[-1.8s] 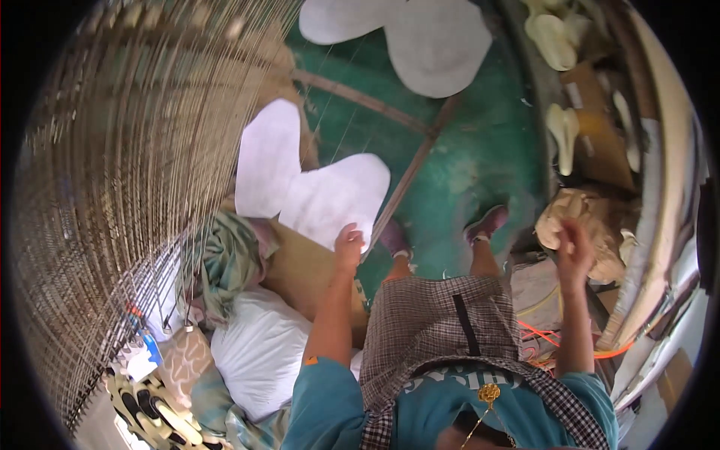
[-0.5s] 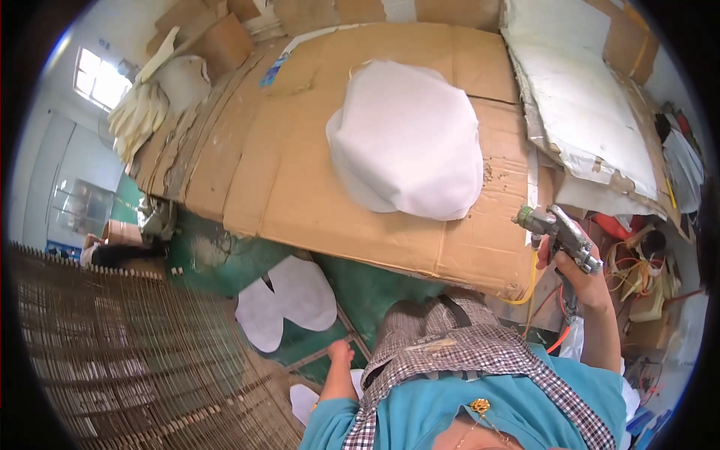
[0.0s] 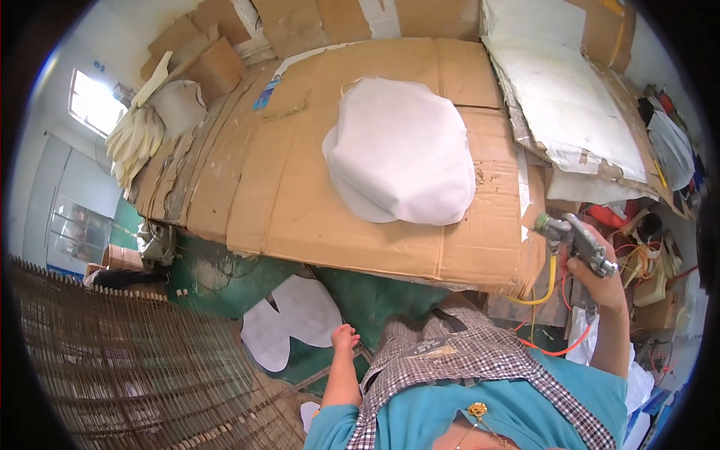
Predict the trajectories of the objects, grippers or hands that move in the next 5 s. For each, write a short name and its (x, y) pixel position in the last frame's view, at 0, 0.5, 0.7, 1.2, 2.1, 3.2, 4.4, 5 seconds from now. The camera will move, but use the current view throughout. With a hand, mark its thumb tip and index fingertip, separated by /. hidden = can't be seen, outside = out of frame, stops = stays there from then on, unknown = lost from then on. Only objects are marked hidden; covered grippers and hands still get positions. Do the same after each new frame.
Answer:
metal spray gun: (578, 240) (595, 238) (580, 254) (604, 246) (606, 262) (595, 233) (591, 211) (594, 239)
white fabric piece: (403, 147) (403, 147) (403, 147) (403, 147) (409, 146) (407, 148) (288, 311) (291, 293)
left hand: (349, 330)/(349, 326) (357, 338)/(358, 336) (363, 332)/(363, 329) (367, 306)/(366, 302) (399, 205)/(388, 207) (414, 210)/(405, 206) (218, 328)/(214, 306) (216, 320)/(216, 300)
right hand: (571, 255)/(569, 216) (588, 263)/(590, 224) (577, 275)/(576, 232) (597, 273)/(597, 236) (604, 279)/(603, 244) (592, 249)/(589, 232) (583, 225)/(578, 215) (589, 246)/(587, 224)

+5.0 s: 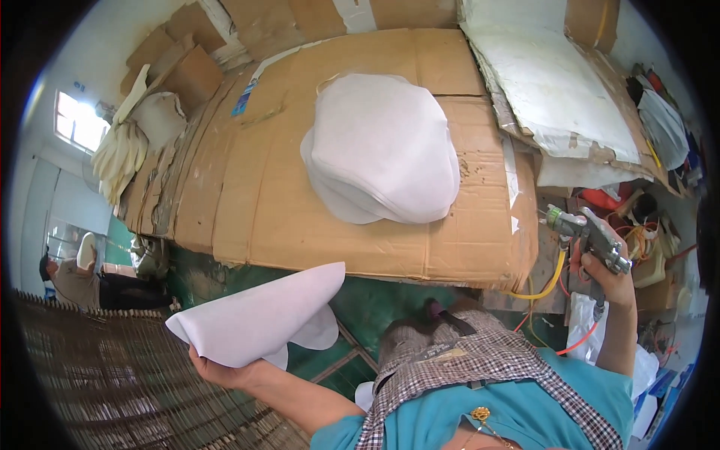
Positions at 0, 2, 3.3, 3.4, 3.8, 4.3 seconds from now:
metal spray gun: (589, 234) (588, 213) (484, 189) (474, 199) stops
white fabric piece: (257, 317) (277, 320) (291, 323) (293, 341) (332, 373) (311, 388)
left hand: (195, 344)/(193, 324) (212, 343)/(214, 318) (238, 354)/(239, 334) (248, 372)/(248, 351) (302, 424)/(298, 414) (314, 436)/(314, 434)
right hand: (584, 249)/(581, 222) (583, 235)/(580, 223) (467, 213)/(465, 188) (411, 269)/(408, 258) (339, 318)/(336, 319) (291, 372)/(288, 370)

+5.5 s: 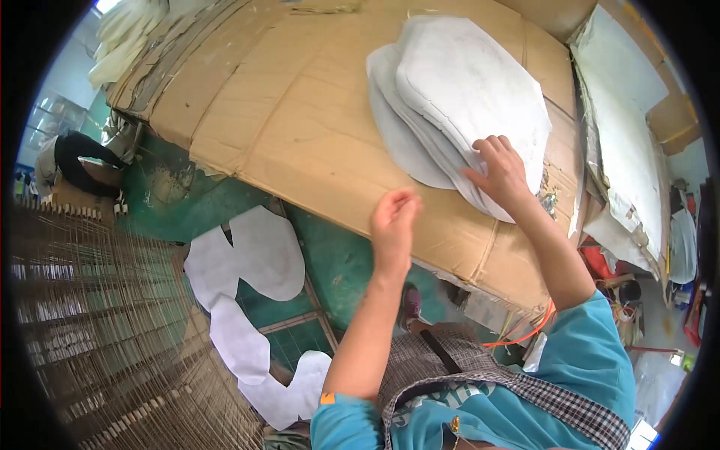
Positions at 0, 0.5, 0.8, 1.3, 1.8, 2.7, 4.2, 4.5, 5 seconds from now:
white fabric piece: (472, 107) (471, 90) (466, 82) (433, 190) (406, 234) (278, 329) (284, 327) (271, 333) (272, 320)
left hand: (411, 202)/(410, 193) (502, 191)/(483, 186) (507, 190)/(484, 177) (390, 268)/(381, 251) (358, 319)/(357, 300) (307, 384)/(304, 386) (330, 354)/(332, 352) (326, 354)/(329, 350) (328, 369)/(332, 365)
right hand: (475, 165)/(480, 151) (489, 126)/(491, 125) (500, 114)/(498, 115) (488, 84)/(491, 82) (466, 104)/(462, 103) (275, 275)/(275, 266) (308, 298)/(310, 290) (287, 305)/(287, 304) (319, 289)/(318, 284)

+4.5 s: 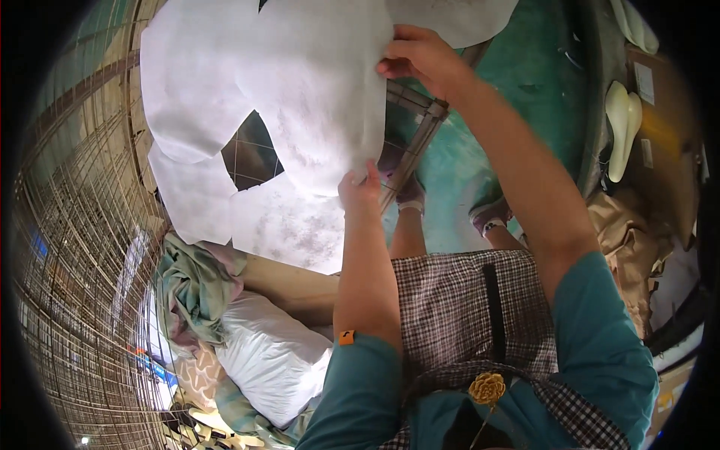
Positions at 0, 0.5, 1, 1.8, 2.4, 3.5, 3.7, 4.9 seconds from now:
wire grid rack shelf: (101, 219) (101, 219) (42, 228) hidden hidden hidden hidden hidden
left hand: (350, 172)/(355, 164) (332, 195)/(339, 190) (144, 386)/(131, 366) (433, 304)/(423, 287) (457, 386)/(446, 368) (692, 239)/(688, 213) (674, 248)/(670, 229) unknown
right hand: (396, 50)/(393, 47) (463, 77)/(462, 67) (563, 231)/(560, 222) unknown

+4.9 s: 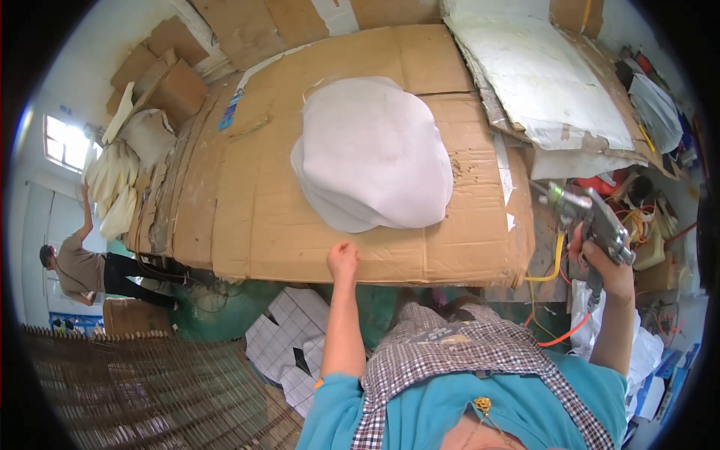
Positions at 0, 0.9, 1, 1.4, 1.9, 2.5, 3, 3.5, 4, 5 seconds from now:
metal spray gun: (594, 218) (593, 232) (580, 224) (582, 208) (597, 216) (596, 220) (598, 228) (577, 197) (581, 260) (577, 245)
white fabric piece: (377, 152) (376, 152) (377, 152) (375, 159) (365, 151) (262, 326) (247, 329) (257, 320) (258, 325) (262, 325)
left hand: (351, 243)/(352, 244) (379, 201)/(371, 207) (377, 200)/(371, 206) (375, 210)/(371, 212) (349, 206)/(342, 201) (184, 327)/(179, 306) (173, 343)/(173, 321) (187, 347)/(173, 323) (186, 347)/(179, 319) (187, 345)/(191, 312)
right hand: (584, 250)/(583, 205) (591, 258)/(584, 210) (580, 252)/(571, 204) (581, 236)/(572, 193) (601, 243)/(590, 206) (593, 242)/(587, 215) (591, 261)/(588, 216) (574, 226)/(568, 217) (580, 286)/(575, 233) (575, 273)/(570, 221)

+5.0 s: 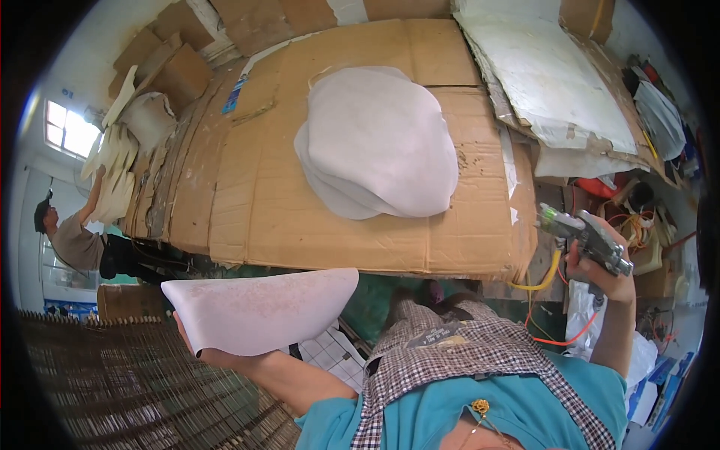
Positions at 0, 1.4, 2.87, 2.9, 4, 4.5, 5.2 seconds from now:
metal spray gun: (586, 235) (462, 182) stops
white fabric piece: (259, 310) (278, 312) (259, 330) stops
white fabric piece: (381, 141) (381, 141) (381, 141) (381, 141) (377, 144) (363, 156) (335, 204)
left hand: (180, 328)/(186, 293) (178, 335)/(185, 313) (290, 352)/(291, 353) (289, 346)/(289, 346) (404, 207)/(402, 222) (353, 221)/(354, 229) (318, 284)/(305, 264)
right hand: (583, 264)/(579, 212) (425, 226)/(422, 213) (291, 308)/(289, 304) (291, 307)/(289, 303) (430, 106)/(436, 100) (420, 112)/(428, 110) (372, 127)/(373, 128)

